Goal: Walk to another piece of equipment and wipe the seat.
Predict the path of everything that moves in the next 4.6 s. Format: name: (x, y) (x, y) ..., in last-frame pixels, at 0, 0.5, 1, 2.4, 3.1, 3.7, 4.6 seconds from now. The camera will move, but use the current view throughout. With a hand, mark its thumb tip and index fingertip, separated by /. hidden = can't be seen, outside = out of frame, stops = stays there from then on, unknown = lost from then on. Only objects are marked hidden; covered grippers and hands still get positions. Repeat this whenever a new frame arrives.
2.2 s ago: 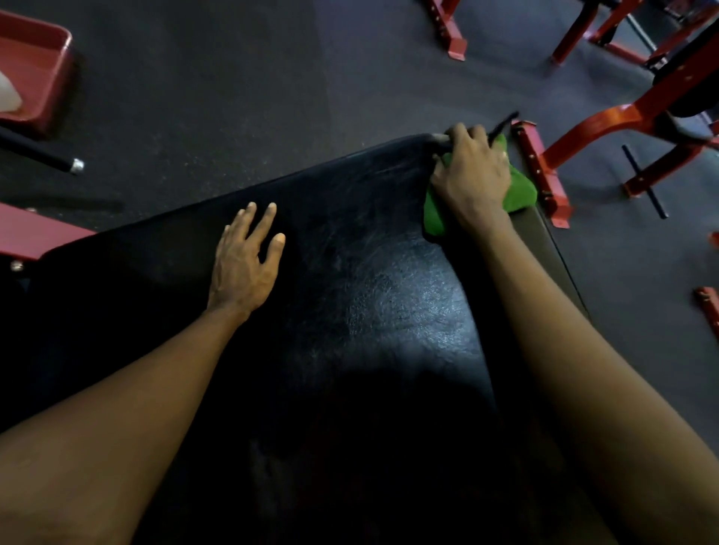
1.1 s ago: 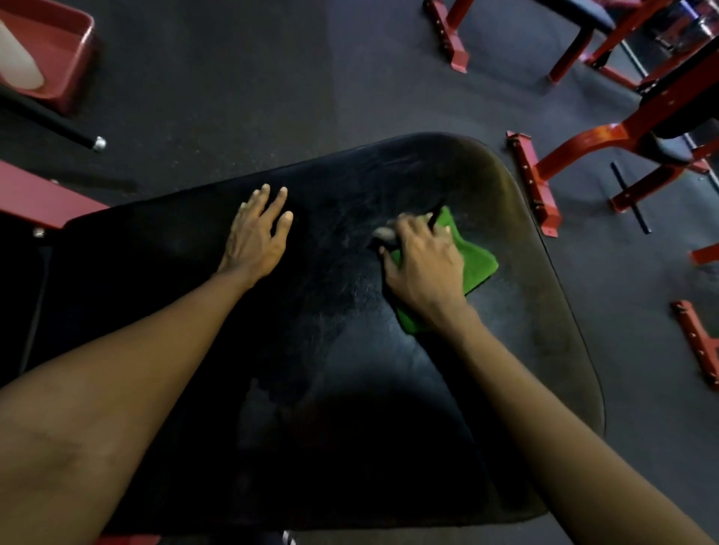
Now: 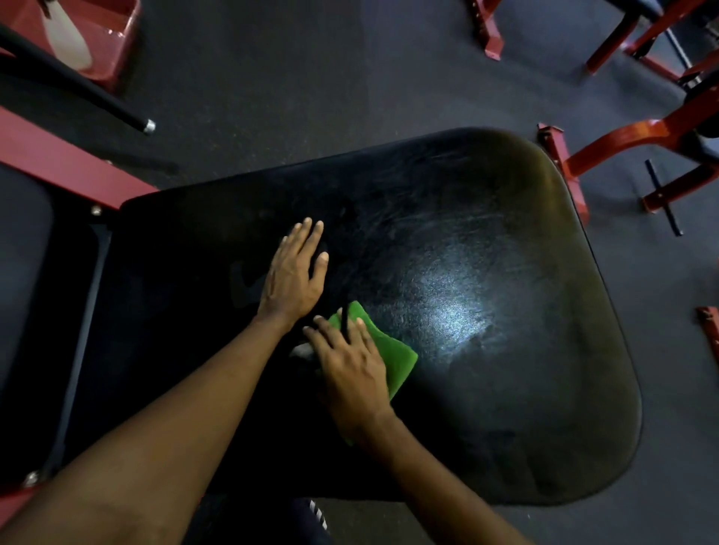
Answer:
green cleaning cloth: (364, 357) (446, 275) (419, 304) (376, 368) (434, 402) (398, 394) (417, 388)
left hand: (321, 255)/(316, 225) (318, 253)/(314, 223) (315, 262)/(306, 232) (292, 295)/(286, 266) (286, 319)/(278, 286) stops
right hand: (322, 369)/(314, 325) (388, 254)/(408, 225) (370, 296)/(378, 263) (339, 369)/(328, 341) (389, 395)/(373, 368) (359, 397)/(343, 363) (386, 383)/(370, 354)

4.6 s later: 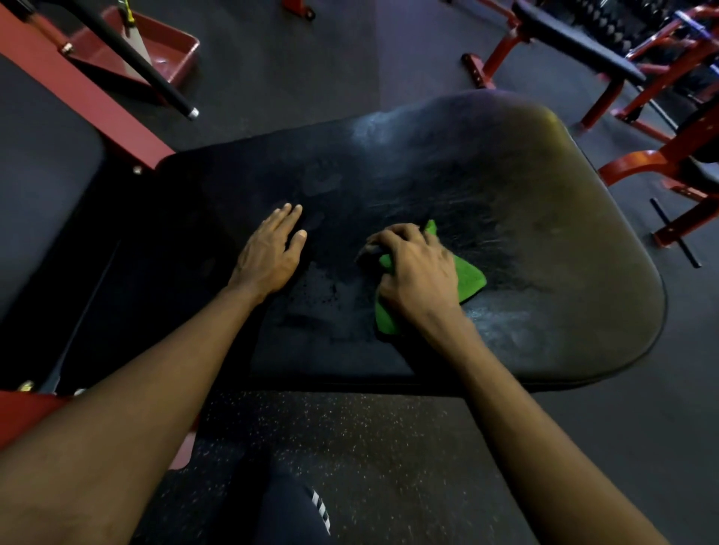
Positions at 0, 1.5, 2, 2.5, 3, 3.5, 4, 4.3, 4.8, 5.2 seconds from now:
green cleaning cloth: (427, 276) (496, 268) (441, 277) (352, 282) (348, 225) (318, 186) (313, 204) (280, 193) (257, 182) (291, 162)
left hand: (301, 232)/(295, 206) (302, 232)/(295, 206) (286, 233)/(280, 209) (264, 256)/(258, 230) (265, 255)/(257, 229) (262, 256)/(251, 229) (207, 259)/(191, 239) (202, 259)/(189, 240) (198, 258)/(184, 239) (198, 256)/(183, 240)
right hand: (396, 270)/(380, 243) (452, 257)/(439, 236) (381, 278)/(379, 253) (306, 281)/(304, 260) (306, 222)/(313, 204) (278, 183)/(287, 168) (270, 199)/(275, 187) (240, 203)/(246, 183) (221, 191)/(224, 175) (252, 172)/(255, 159)

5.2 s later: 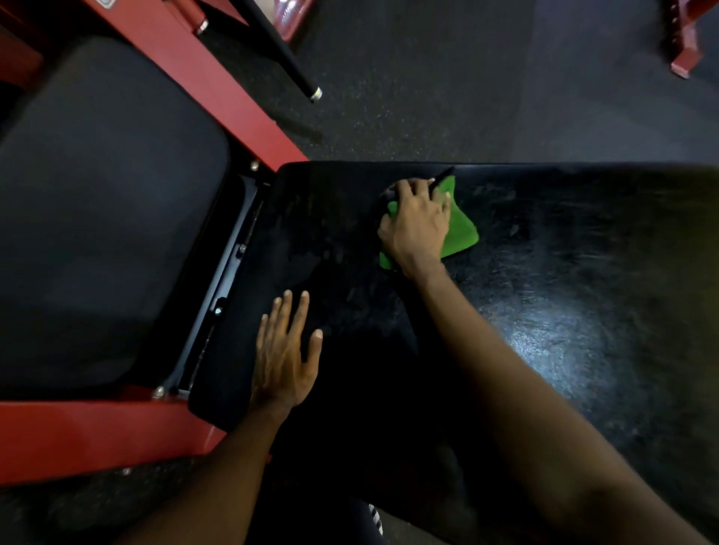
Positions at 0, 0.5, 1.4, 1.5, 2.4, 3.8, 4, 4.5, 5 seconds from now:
green cleaning cloth: (429, 224) (462, 220) (344, 271) (332, 267) (311, 262) (278, 251) (283, 265) (269, 267) (281, 222)
left hand: (316, 328)/(301, 294) (317, 328)/(302, 295) (315, 328)/(299, 300) (312, 327)/(296, 303) (155, 276)/(150, 226) (128, 268)/(124, 217) stops
right hand: (382, 228)/(387, 208) (427, 210)/(427, 194) (302, 286)/(303, 262) (290, 283)/(289, 261) (268, 280)/(272, 261) (235, 269)/(242, 244) (248, 267)/(246, 241) (227, 281)/(231, 255) (240, 238)/(247, 215)

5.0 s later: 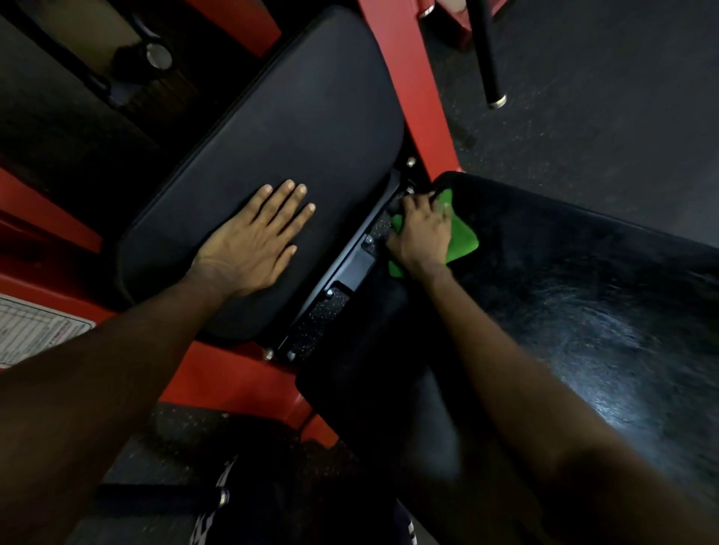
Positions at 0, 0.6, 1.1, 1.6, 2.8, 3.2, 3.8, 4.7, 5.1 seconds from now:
green cleaning cloth: (433, 234) (481, 224) (520, 249) (441, 261) (451, 324) (533, 326) (531, 378) (585, 501) (471, 369)
left hand: (298, 246)/(311, 197) (298, 246)/(312, 197) (298, 248)/(313, 199) (296, 244)/(311, 197) (294, 242)/(308, 196) (292, 246)/(305, 197) (294, 247)/(308, 199) (424, 420)/(416, 364) (403, 407)/(388, 357)
right hand: (388, 238)/(400, 216) (441, 221)/(456, 196) (487, 235)/(503, 212) (412, 255)/(417, 228) (413, 313)/(419, 283) (490, 310)/(504, 281) (487, 363)/(501, 329) (524, 442)/(545, 425) (419, 361)/(432, 339)

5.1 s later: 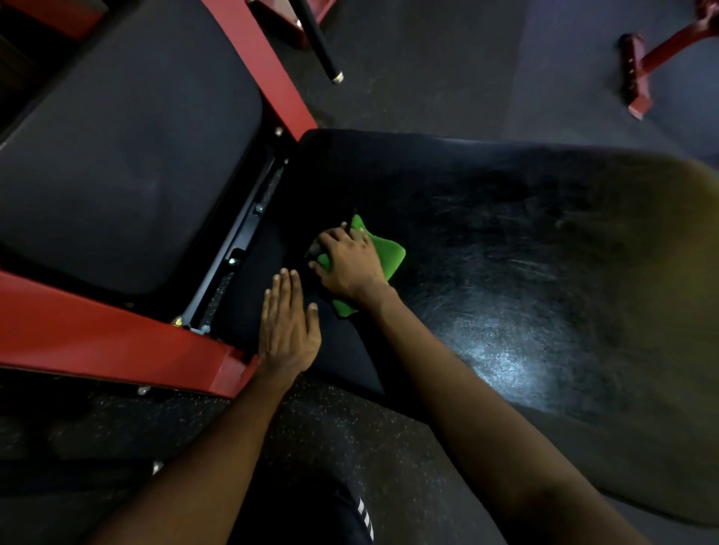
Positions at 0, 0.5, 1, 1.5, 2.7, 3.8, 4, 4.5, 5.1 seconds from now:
green cleaning cloth: (359, 262) (389, 233) (484, 202) (433, 209) (472, 286) (530, 332) (510, 326) (552, 304) (552, 293)
left hand: (312, 305)/(291, 275) (317, 302)/(293, 272) (319, 302)/(293, 273) (319, 302)/(293, 272) (319, 303)/(294, 272) (406, 330)/(400, 292) stops
right hand: (316, 266)/(324, 249) (338, 232)/(348, 218) (452, 188)/(462, 178) (407, 198)/(410, 181) (431, 282)/(434, 252) (484, 317)/(492, 287) (467, 315)/(469, 282) (518, 279)/(522, 257) (510, 280)/(510, 261)

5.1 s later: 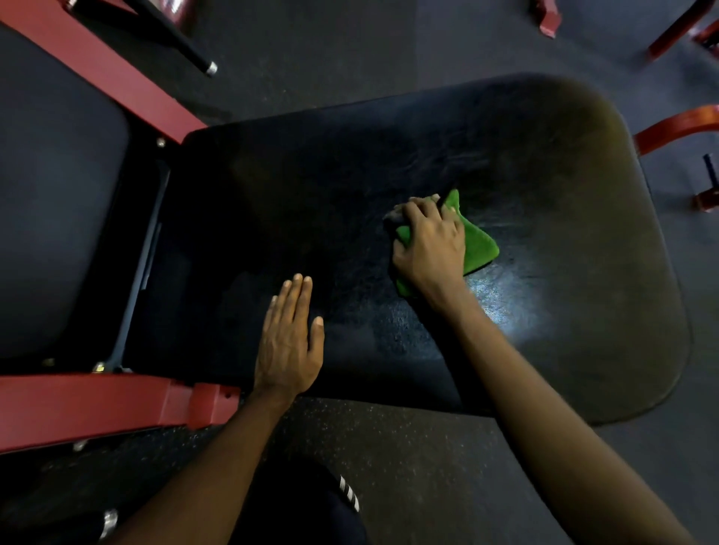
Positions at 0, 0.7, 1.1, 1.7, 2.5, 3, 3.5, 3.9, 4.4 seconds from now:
green cleaning cloth: (445, 243) (459, 168) (448, 188) (463, 297) (538, 335) (562, 370) (379, 354) (399, 355) (323, 331)
left hand: (315, 317)/(302, 281) (316, 317)/(304, 281) (316, 317)/(303, 282) (316, 317)/(303, 281) (316, 319)/(303, 282) (315, 319)/(303, 282) (259, 333)/(243, 294) (203, 336)/(179, 303) (199, 333)/(182, 303)
right hand: (403, 240)/(401, 221) (422, 159)/(431, 143) (418, 187)/(414, 167) (414, 292)/(416, 269) (485, 317)/(490, 295) (507, 346)/(510, 319) (334, 359)/(337, 327) (350, 349)/(357, 318) (280, 338)/(286, 291)

